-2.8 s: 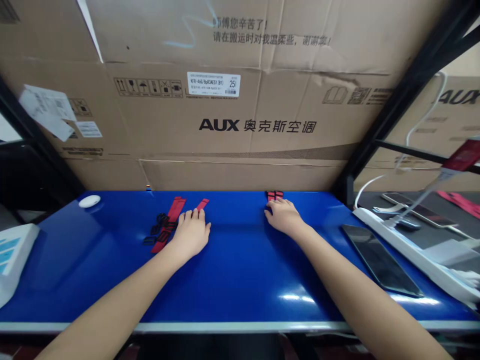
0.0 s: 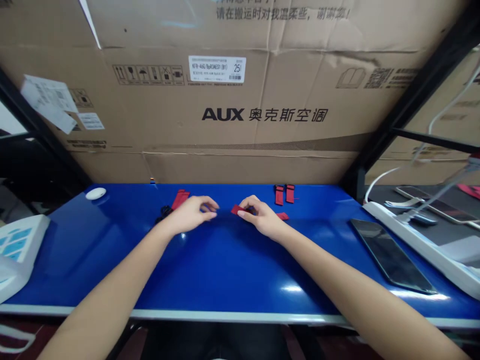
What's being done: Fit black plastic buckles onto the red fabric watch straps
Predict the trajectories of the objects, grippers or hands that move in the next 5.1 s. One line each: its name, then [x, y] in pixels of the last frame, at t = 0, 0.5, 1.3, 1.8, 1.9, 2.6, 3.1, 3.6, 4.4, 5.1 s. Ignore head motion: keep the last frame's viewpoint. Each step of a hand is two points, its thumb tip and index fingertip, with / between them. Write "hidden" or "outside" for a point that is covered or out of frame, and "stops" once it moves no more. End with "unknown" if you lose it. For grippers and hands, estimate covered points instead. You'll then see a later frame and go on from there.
red fabric watch strap: [257, 213] [263, 213] [261, 220] [231, 214] [232, 215] [235, 208] [238, 214] [225, 205] [230, 204] [230, 210]
black plastic buckle: hidden [169, 222] [228, 215] [233, 216] [234, 217] [230, 217] [234, 228] [207, 203] hidden hidden
left hand: [216, 216]/[216, 210] [168, 231]/[168, 224] [231, 216]/[230, 214] [237, 222]/[236, 213] [239, 224]/[237, 216] [237, 218]/[234, 215] [240, 230]/[236, 227] [207, 199]/[202, 199] [234, 203]/[232, 203] [232, 202]/[234, 207]
right hand: [239, 212]/[240, 212] [243, 206]/[245, 209] [238, 217]/[238, 223] [234, 215]/[234, 212] [233, 217]/[235, 217] [234, 220]/[241, 219] [244, 214]/[239, 201] [247, 204]/[251, 203] [230, 212]/[234, 217] [230, 207]/[235, 215]

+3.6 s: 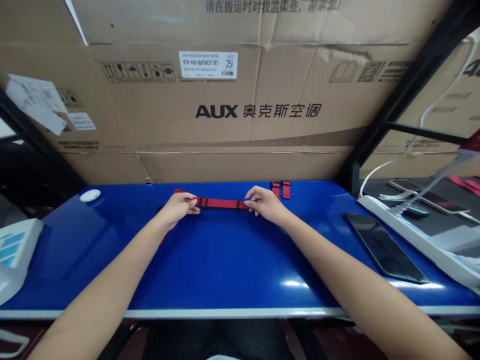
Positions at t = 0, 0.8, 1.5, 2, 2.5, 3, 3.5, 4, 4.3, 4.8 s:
black plastic buckle: [239, 204] hidden hidden hidden hidden [226, 205] [231, 208] [227, 200] [224, 196] [224, 196]
black plastic buckle: [203, 202] hidden hidden hidden hidden hidden [234, 208] [228, 197] [224, 193] [224, 192]
left hand: [203, 198]/[198, 198] [229, 201]/[228, 201] [227, 200]/[229, 205] [228, 202]/[230, 203] [228, 201]/[228, 202] [222, 198]/[220, 209] [215, 209]/[213, 209] [225, 220]/[232, 219] [225, 217]/[228, 206] [226, 224]/[233, 212]
right hand: [243, 201]/[247, 201] [226, 210]/[230, 214] [225, 205]/[230, 213] [226, 209]/[229, 214] [226, 209]/[229, 214] [224, 211]/[226, 202] [237, 211]/[230, 198] [242, 210]/[240, 202] [229, 222]/[235, 199] [228, 221]/[235, 198]

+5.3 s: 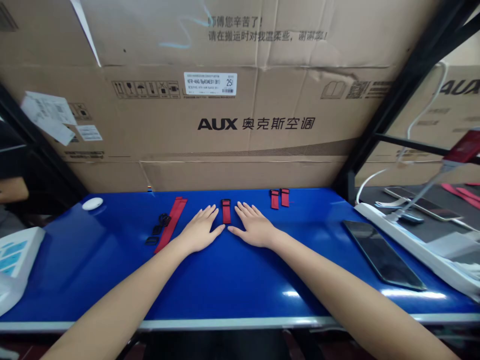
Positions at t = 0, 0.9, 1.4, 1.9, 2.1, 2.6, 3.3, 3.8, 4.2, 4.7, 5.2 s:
red fabric watch strap: [227, 211] [227, 211] [227, 211] [225, 212] [229, 208] [270, 199] stops
red fabric watch strap: [173, 224] [173, 224] [173, 224] [171, 226] [173, 225] [216, 222] [240, 223] [255, 225] [249, 222] stops
black plastic buckle: [226, 204] [226, 204] [226, 204] [225, 204] [230, 203] [270, 193] stops
black plastic buckle: hidden hidden hidden hidden hidden [165, 218] [164, 219] [187, 214] [227, 223] hidden hidden

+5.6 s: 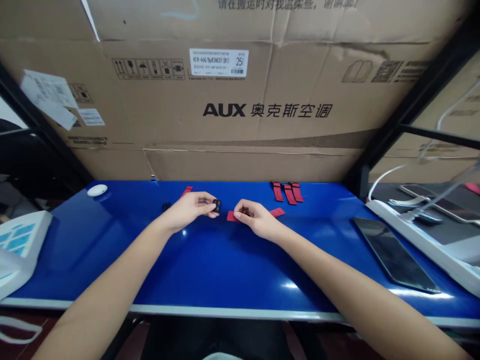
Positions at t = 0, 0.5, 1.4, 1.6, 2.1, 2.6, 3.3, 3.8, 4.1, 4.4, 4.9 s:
red fabric watch strap: [255, 214] [256, 212] [238, 208] [231, 206] [241, 219] [230, 204] [229, 207] stops
black plastic buckle: [216, 205] [230, 211] [232, 209] [234, 215] [238, 232] [221, 199] hidden hidden hidden hidden hidden
left hand: [219, 207]/[217, 202] [231, 213]/[231, 209] [231, 217]/[234, 210] [236, 214]/[236, 211] [236, 230]/[240, 226] [223, 193]/[216, 195] [232, 203]/[231, 201] [235, 207]/[234, 206] stops
right hand: [233, 214]/[237, 216] [238, 209]/[239, 213] [240, 211]/[242, 213] [236, 210]/[240, 213] [248, 209]/[245, 205] [237, 216]/[233, 205] [231, 211]/[234, 214] stops

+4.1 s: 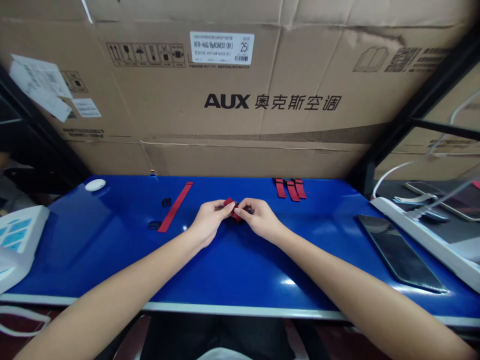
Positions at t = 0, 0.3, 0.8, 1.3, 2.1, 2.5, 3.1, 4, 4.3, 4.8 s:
black plastic buckle: hidden hidden hidden hidden [231, 204] [237, 203] [230, 193] stops
black plastic buckle: hidden hidden hidden hidden hidden [242, 202] [229, 190] stops
left hand: [237, 204]/[237, 204] [238, 204]/[237, 201] [237, 203]/[236, 201] [238, 201]/[236, 200] [229, 199]/[228, 202] [217, 204]/[217, 209] [233, 209]/[236, 208] [227, 215]/[221, 196] stops
right hand: [235, 208]/[238, 215] [237, 207]/[240, 211] [234, 206]/[238, 214] [234, 205]/[234, 214] [233, 210]/[233, 200] [243, 208]/[239, 187] [236, 218]/[241, 196] unknown

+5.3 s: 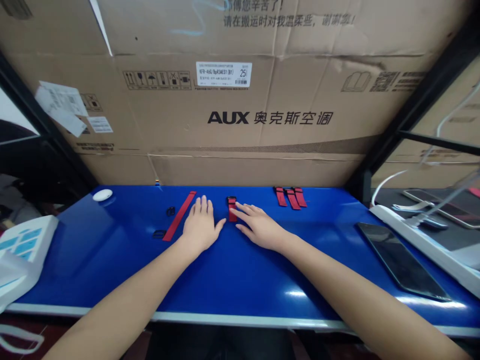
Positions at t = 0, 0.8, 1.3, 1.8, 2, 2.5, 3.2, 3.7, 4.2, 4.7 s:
red fabric watch strap: [232, 209] [272, 197] stops
red fabric watch strap: [179, 216] [243, 221] [249, 225] [255, 222] [257, 222] [229, 216] [248, 209] [256, 222] [229, 216] [232, 220]
black plastic buckle: [232, 202] [271, 190] stops
black plastic buckle: [171, 211] [171, 211] [169, 209] [218, 213] [224, 212] [231, 216] hidden hidden hidden hidden
black plastic buckle: [159, 234] [159, 234] [159, 234] [159, 234] [159, 234] [159, 234] [170, 229] [223, 216] [231, 217] [227, 217]
left hand: [225, 219]/[212, 201] [234, 225]/[241, 213] [177, 211]/[169, 209] [221, 212]/[218, 207] [227, 211]/[225, 206] [234, 220]/[229, 211] [172, 243]/[173, 232] [227, 213]/[226, 208] [232, 219]/[232, 211] [226, 220]/[229, 215]
right hand: [237, 226]/[231, 210] [252, 222]/[252, 219] [242, 230]/[243, 218] [233, 218]/[233, 221] [236, 217]/[236, 219] [232, 214]/[231, 208] [241, 203]/[246, 206] [234, 218]/[236, 219] [232, 214]/[230, 208] [237, 219]/[239, 221]

